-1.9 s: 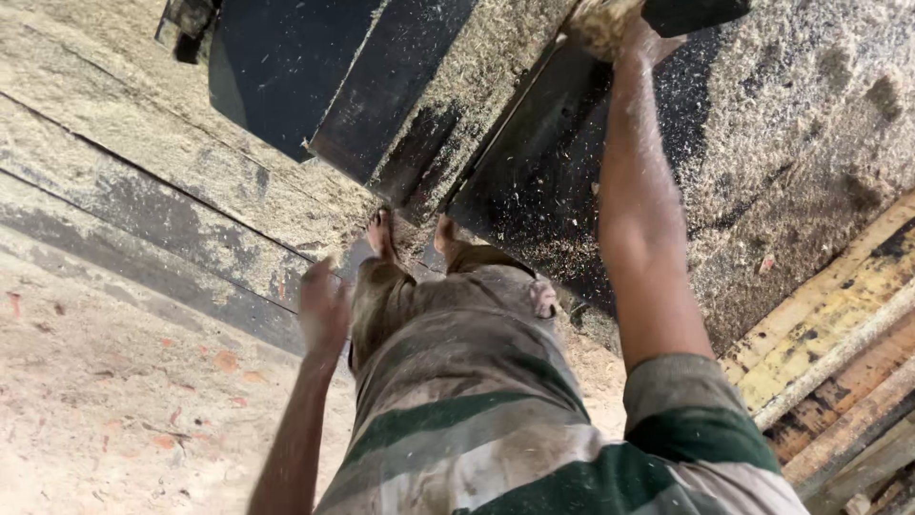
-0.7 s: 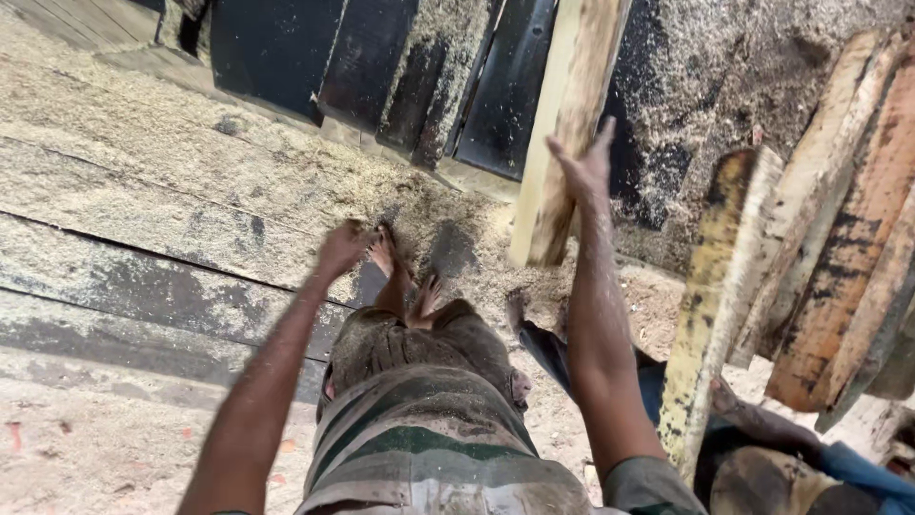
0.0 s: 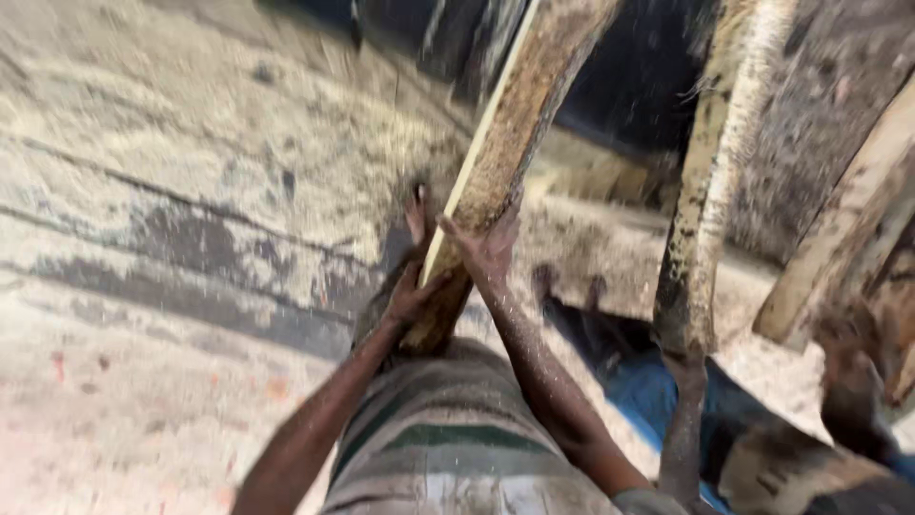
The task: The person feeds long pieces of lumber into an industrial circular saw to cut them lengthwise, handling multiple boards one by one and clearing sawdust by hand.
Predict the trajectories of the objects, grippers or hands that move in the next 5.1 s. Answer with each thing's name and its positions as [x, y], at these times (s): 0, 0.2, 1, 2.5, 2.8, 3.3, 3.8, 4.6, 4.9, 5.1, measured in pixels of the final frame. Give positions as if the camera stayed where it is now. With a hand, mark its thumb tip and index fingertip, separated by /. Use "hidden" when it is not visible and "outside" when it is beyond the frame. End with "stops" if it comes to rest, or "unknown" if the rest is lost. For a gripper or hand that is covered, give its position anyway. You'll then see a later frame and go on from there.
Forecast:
sawn timber slab with brown bark: [508, 150] [511, 115] outside outside outside outside outside outside outside [598, 36]
left hand: [448, 269]/[441, 253] [457, 243]/[438, 214] [546, 121]/[509, 35] [512, 124]/[509, 73] [529, 30]/outside outside [443, 80]/[436, 62] [386, 218]/[379, 211] [424, 179]/[403, 163] [485, 188]/[473, 170]
right hand: [445, 216]/[518, 190] [466, 183]/[520, 161] [513, 33]/[603, 12] [578, 82]/[574, 67] outside outside outside [593, 51]/[612, 31] [582, 36]/[657, 7] [538, 93]/[608, 69]

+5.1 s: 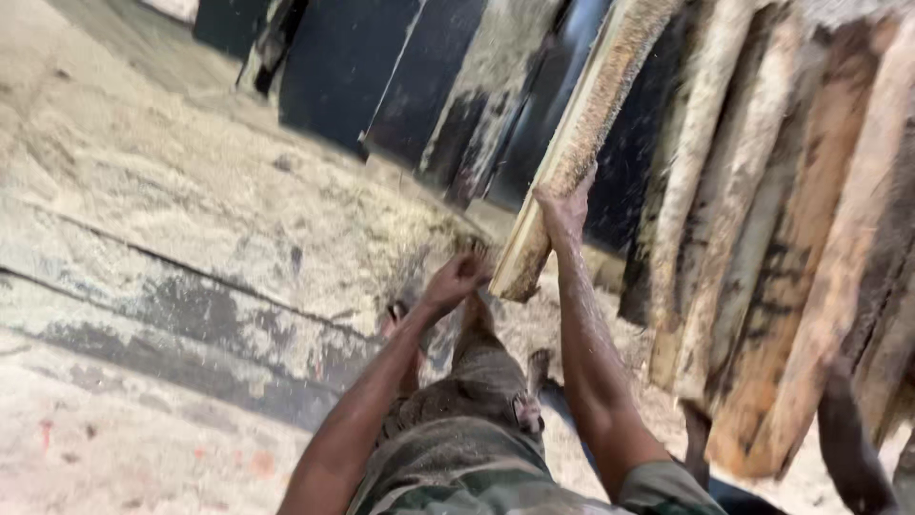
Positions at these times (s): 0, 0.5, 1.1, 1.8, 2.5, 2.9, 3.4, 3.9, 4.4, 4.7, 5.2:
sawn timber slab with brown bark: [583, 136] [480, 208] [526, 102] [491, 142] [515, 94] [542, 65] [571, 27] [560, 8] [560, 8] [560, 8] [517, 193]
left hand: [482, 272]/[470, 253] [412, 343]/[412, 332] [450, 241]/[439, 248] [457, 263]/[432, 236] [436, 242]/[445, 214] [478, 179]/[494, 142] [519, 84]/[528, 45] [366, 311]/[354, 309] [344, 350]/[339, 356] [349, 297]/[335, 289] [439, 328]/[435, 307]
right hand: [531, 185]/[594, 163] [410, 291]/[483, 260] [460, 185]/[507, 153] [460, 190]/[505, 175] [469, 210]/[488, 194] [529, 147]/[531, 133] [589, 51]/[589, 39] [605, 37]/[611, 20] [478, 231]/[479, 230] [557, 178]/[557, 172] [475, 253]/[520, 229]

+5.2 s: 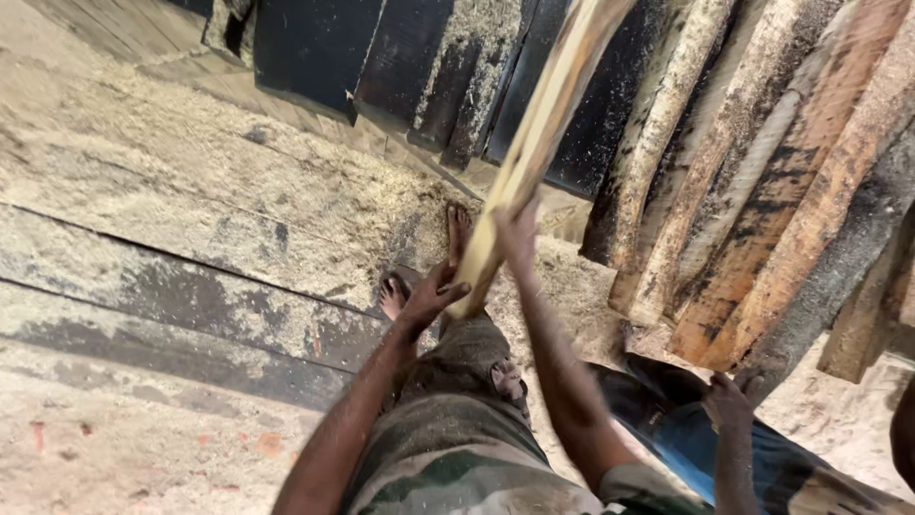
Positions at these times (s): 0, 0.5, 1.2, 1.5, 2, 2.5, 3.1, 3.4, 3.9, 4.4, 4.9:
sawn timber slab with brown bark: [536, 136] [512, 113] outside outside [535, 11] outside outside outside [604, 21] [589, 128] [499, 178]
left hand: [465, 286]/[456, 265] [440, 284]/[433, 291] [510, 138]/[498, 162] [505, 119]/[487, 152] [483, 166]/[477, 150] [497, 93]/[495, 78] outside [540, 27]/[539, 13] [375, 333]/[345, 345] [393, 282]/[377, 271] [434, 345]/[420, 314]
right hand: [497, 204]/[542, 175] [449, 210]/[501, 195] [515, 67]/[555, 50] [519, 24]/[571, 17] [478, 120]/[510, 112] [502, 60]/[550, 51] outside [567, 139]/[611, 98] [561, 140]/[580, 114] [528, 154]/[601, 149] [434, 270]/[467, 231]

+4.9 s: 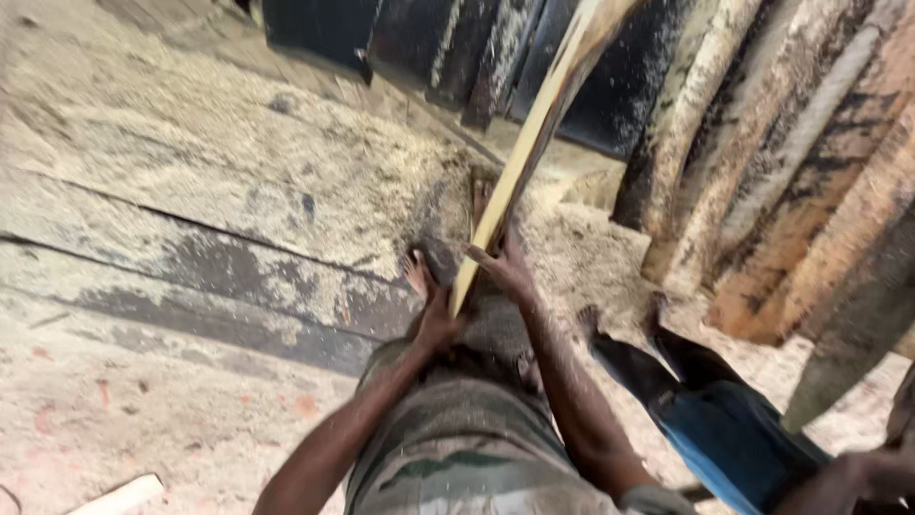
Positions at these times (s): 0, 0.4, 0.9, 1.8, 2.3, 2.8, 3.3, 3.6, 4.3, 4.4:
sawn timber slab with brown bark: [532, 136] [503, 81] outside outside outside outside outside outside [520, 52] [524, 71]
left hand: [475, 310]/[461, 281] [457, 273]/[440, 249] [482, 197]/[465, 180] [483, 150]/[473, 105] [502, 80]/[486, 24] [499, 2]/outside [477, 33]/outside [387, 215]/[352, 214] [343, 234]/[324, 227] [351, 242]/[332, 231]
right hand: [471, 235]/[502, 195] [475, 140]/[491, 136] [496, 40]/[514, 43] [474, 92]/[497, 96] [477, 18]/[504, 24] [548, 74]/[554, 79] [535, 95]/[561, 56] [578, 52]/[608, 14] [471, 120]/[541, 94] [464, 135]/[536, 113]

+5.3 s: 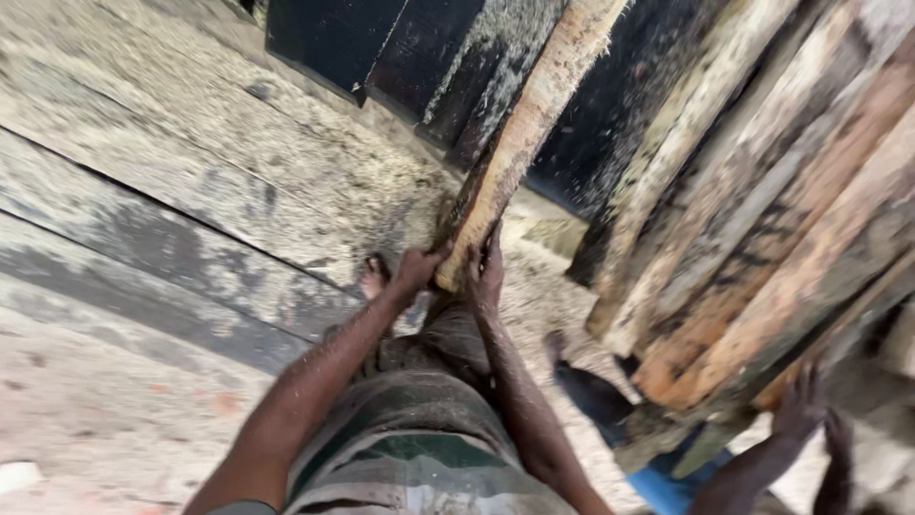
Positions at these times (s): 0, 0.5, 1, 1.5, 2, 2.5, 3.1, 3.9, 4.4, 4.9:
sawn timber slab with brown bark: [526, 129] [538, 62] [574, 2] hidden hidden hidden hidden hidden hidden hidden
pale timber slab with black speckles: [683, 114] [683, 114] [683, 114] [648, 109] [619, 181] [535, 237] [557, 172] [675, 35] [635, 41] [661, 28]
left hand: [449, 245]/[438, 262] [479, 157]/[459, 163] [379, 271]/[372, 297] [380, 305]/[369, 310] [488, 274]/[471, 258] [449, 394]/[445, 365] [454, 338]/[444, 319] [654, 170]/[633, 81] [632, 181]/[619, 115] [607, 140]/[625, 115]
right hand: [474, 243]/[501, 218] [508, 149]/[530, 134] outside [622, 121]/[682, 116] [597, 228]/[628, 220] [447, 346]/[497, 322] [487, 281]/[519, 263] [618, 87]/[654, 81] [596, 105]/[631, 81] [655, 110]/[639, 115]

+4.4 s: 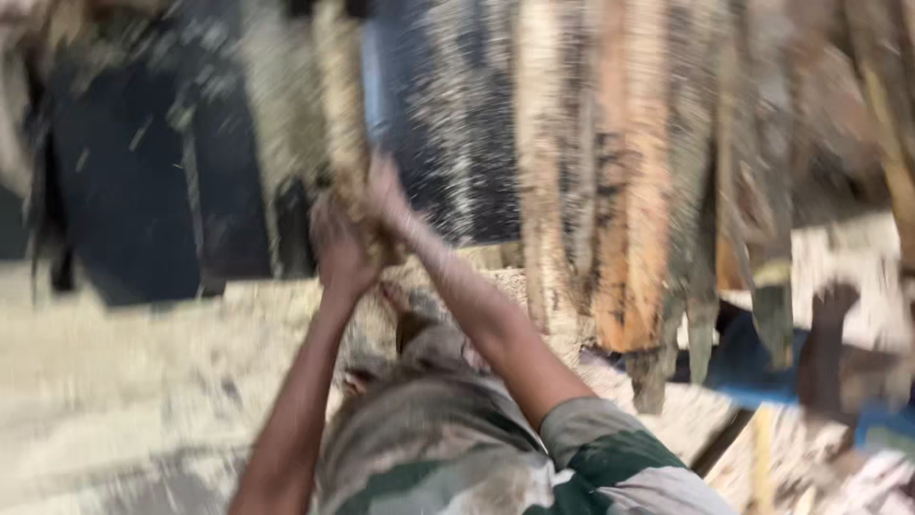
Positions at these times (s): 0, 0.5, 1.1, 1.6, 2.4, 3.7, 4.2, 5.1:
pale timber slab with black speckles: [343, 114] [356, 95] [384, 10] [381, 2] [407, 210] [347, 89] [338, 109] [334, 58]
left hand: [394, 229]/[343, 185] [366, 203]/[366, 177] [339, 177]/[317, 156] [303, 406]/[297, 414] [397, 375]/[383, 355] [360, 229]/[294, 184] [357, 225]/[296, 175] [307, 133]/[296, 91]
right hand: [352, 175]/[371, 142] [393, 158]/[395, 164] outside [413, 133]/[426, 90] [379, 243]/[422, 199] [313, 171]/[352, 148] [321, 135]/[340, 117] [355, 85]/[354, 81]

